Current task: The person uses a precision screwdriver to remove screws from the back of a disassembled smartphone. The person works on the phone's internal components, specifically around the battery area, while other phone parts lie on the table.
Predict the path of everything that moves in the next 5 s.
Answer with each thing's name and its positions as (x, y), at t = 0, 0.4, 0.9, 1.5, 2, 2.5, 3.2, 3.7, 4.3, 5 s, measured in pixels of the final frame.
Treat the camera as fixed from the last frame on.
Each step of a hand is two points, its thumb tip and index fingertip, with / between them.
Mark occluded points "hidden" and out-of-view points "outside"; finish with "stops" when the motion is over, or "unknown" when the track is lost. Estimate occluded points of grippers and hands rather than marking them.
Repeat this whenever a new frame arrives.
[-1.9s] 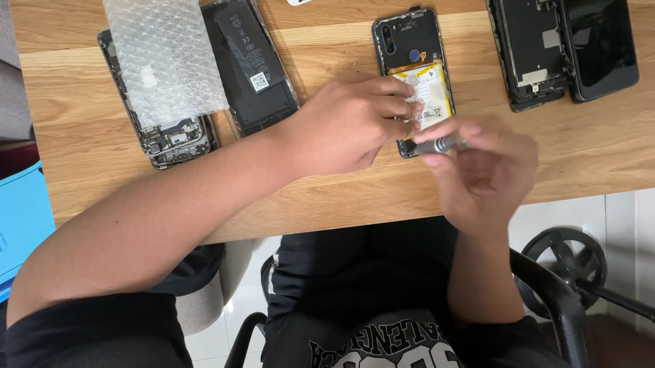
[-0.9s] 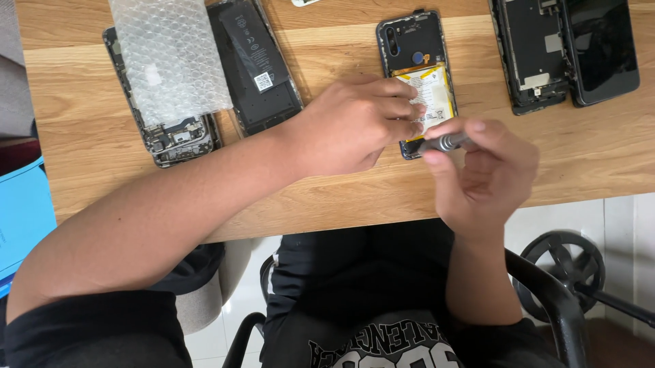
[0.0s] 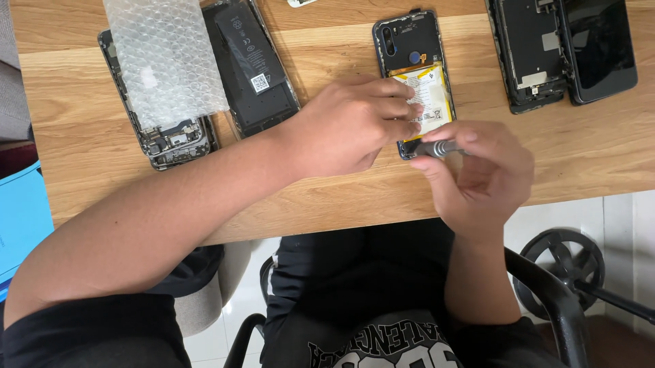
gray precision screwdriver: (438, 149) (433, 151) (448, 146) (486, 145) (503, 145) (549, 147) (511, 139) (516, 132) (498, 134) (485, 135)
left hand: (387, 126)/(414, 131) (388, 125)/(410, 128) (386, 128)/(414, 130) (427, 159)/(410, 146) (420, 158)/(420, 136) (362, 62)/(351, 109) (318, 54)/(328, 71) (336, 51)/(345, 57) (337, 48)/(344, 57) (405, 125)/(411, 132)
right hand: (412, 155)/(472, 141) (429, 157)/(454, 140) (433, 148)/(481, 133) (468, 140)/(538, 139) (484, 143)/(561, 137) (517, 152)/(622, 150) (493, 135)/(557, 131) (499, 130)/(563, 116) (478, 138)/(540, 117) (466, 141)/(530, 118)

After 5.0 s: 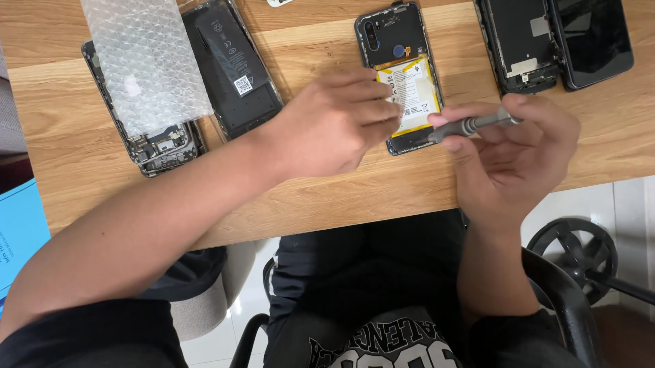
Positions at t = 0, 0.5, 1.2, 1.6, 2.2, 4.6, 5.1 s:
gray precision screwdriver: (467, 127) (481, 123) (460, 135) (466, 140) (463, 137) (478, 127) (481, 128)
left hand: (389, 120)/(397, 127) (390, 147)/(403, 146) (387, 144)/(403, 146) stops
right hand: (449, 134)/(511, 107) (467, 117)/(520, 103) (453, 132)/(491, 122) (469, 135)/(509, 130) (456, 137)/(499, 129) (452, 124)/(517, 119) (461, 127)/(524, 124)

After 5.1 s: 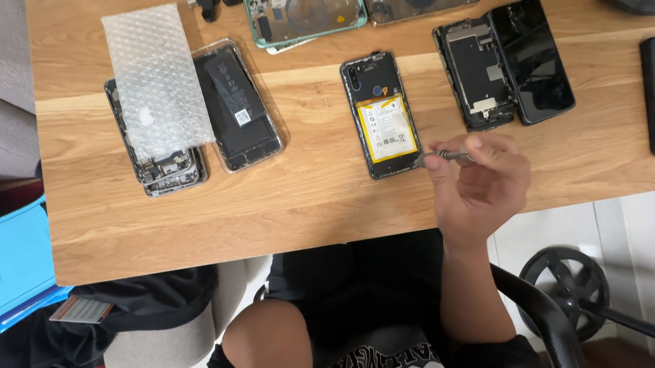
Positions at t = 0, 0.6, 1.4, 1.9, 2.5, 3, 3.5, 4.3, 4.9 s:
gray precision screwdriver: (444, 155) (445, 158) (437, 156) (432, 150) (429, 153) (432, 148) (432, 151) (426, 160) (428, 153)
right hand: (429, 155)/(476, 152) (442, 157)/(472, 147) (442, 159)/(463, 147) (424, 154)/(456, 134) (407, 158)/(446, 142) (436, 152)/(453, 130) (414, 157)/(454, 139) (429, 162)/(451, 150) (423, 158)/(451, 141)

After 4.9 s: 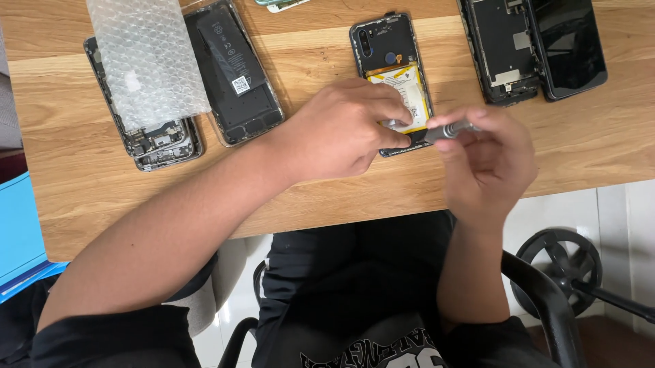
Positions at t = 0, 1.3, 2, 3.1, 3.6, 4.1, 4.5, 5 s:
gray precision screwdriver: (449, 131) (462, 128) (463, 129) (456, 128) (459, 129) (446, 131) (453, 130) (451, 129)
right hand: (441, 136)/(477, 118) (455, 130)/(498, 109) (455, 129)/(501, 111) (451, 128)/(490, 112) (452, 130)/(494, 115) (439, 139)/(471, 115) (451, 137)/(484, 114) (438, 135)/(482, 114)

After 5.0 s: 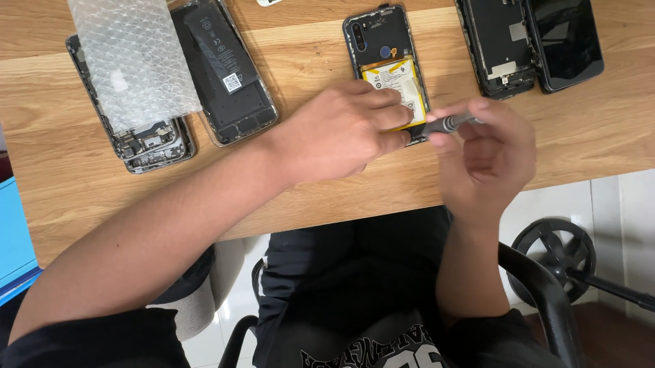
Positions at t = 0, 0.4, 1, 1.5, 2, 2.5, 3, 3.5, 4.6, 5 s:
gray precision screwdriver: (448, 124) (458, 116) (486, 88) (435, 77) (435, 77) (434, 77) (436, 76) (436, 76) (437, 76) (444, 80)
right hand: (435, 131)/(479, 109) (446, 125)/(494, 92) (471, 93)/(521, 47) (423, 88)/(431, 27) (426, 83)/(438, 29) (426, 81)/(434, 31) (425, 85)/(439, 32) (428, 84)/(439, 33) (429, 83)/(441, 32) (433, 103)/(457, 41)

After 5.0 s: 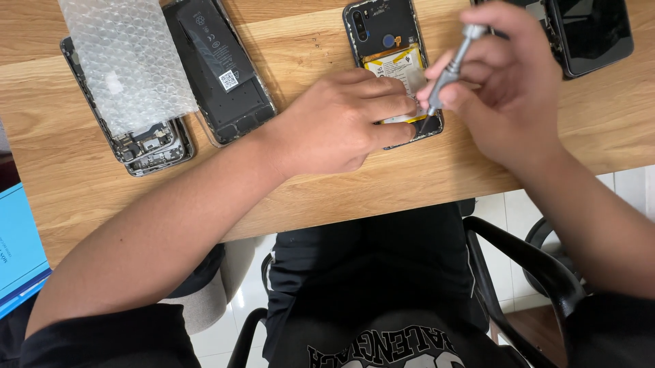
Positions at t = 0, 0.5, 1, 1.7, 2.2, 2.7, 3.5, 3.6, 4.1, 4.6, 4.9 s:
gray precision screwdriver: (450, 71) (455, 125) (458, 117) (458, 116) (460, 118) (458, 120) (443, 128) (444, 125) (452, 124) (453, 138) (498, 128)
left hand: (387, 120)/(404, 132) (390, 125)/(411, 133) (388, 130)/(412, 131) (391, 128)/(412, 132) (393, 127)/(411, 132) (393, 127)/(412, 132) (391, 128)/(406, 132) (391, 128)/(408, 131) (380, 127)/(410, 134) (379, 127)/(409, 134) (403, 130)/(417, 128)
right hand: (438, 96)/(464, 26) (449, 138)/(475, 118) (439, 130)/(490, 104) (442, 129)/(490, 99) (442, 131)/(489, 99) (442, 133)/(487, 105) (447, 133)/(464, 117) (436, 143)/(467, 120) (442, 131)/(472, 119) (454, 139)/(476, 137) (496, 118)/(567, 123)

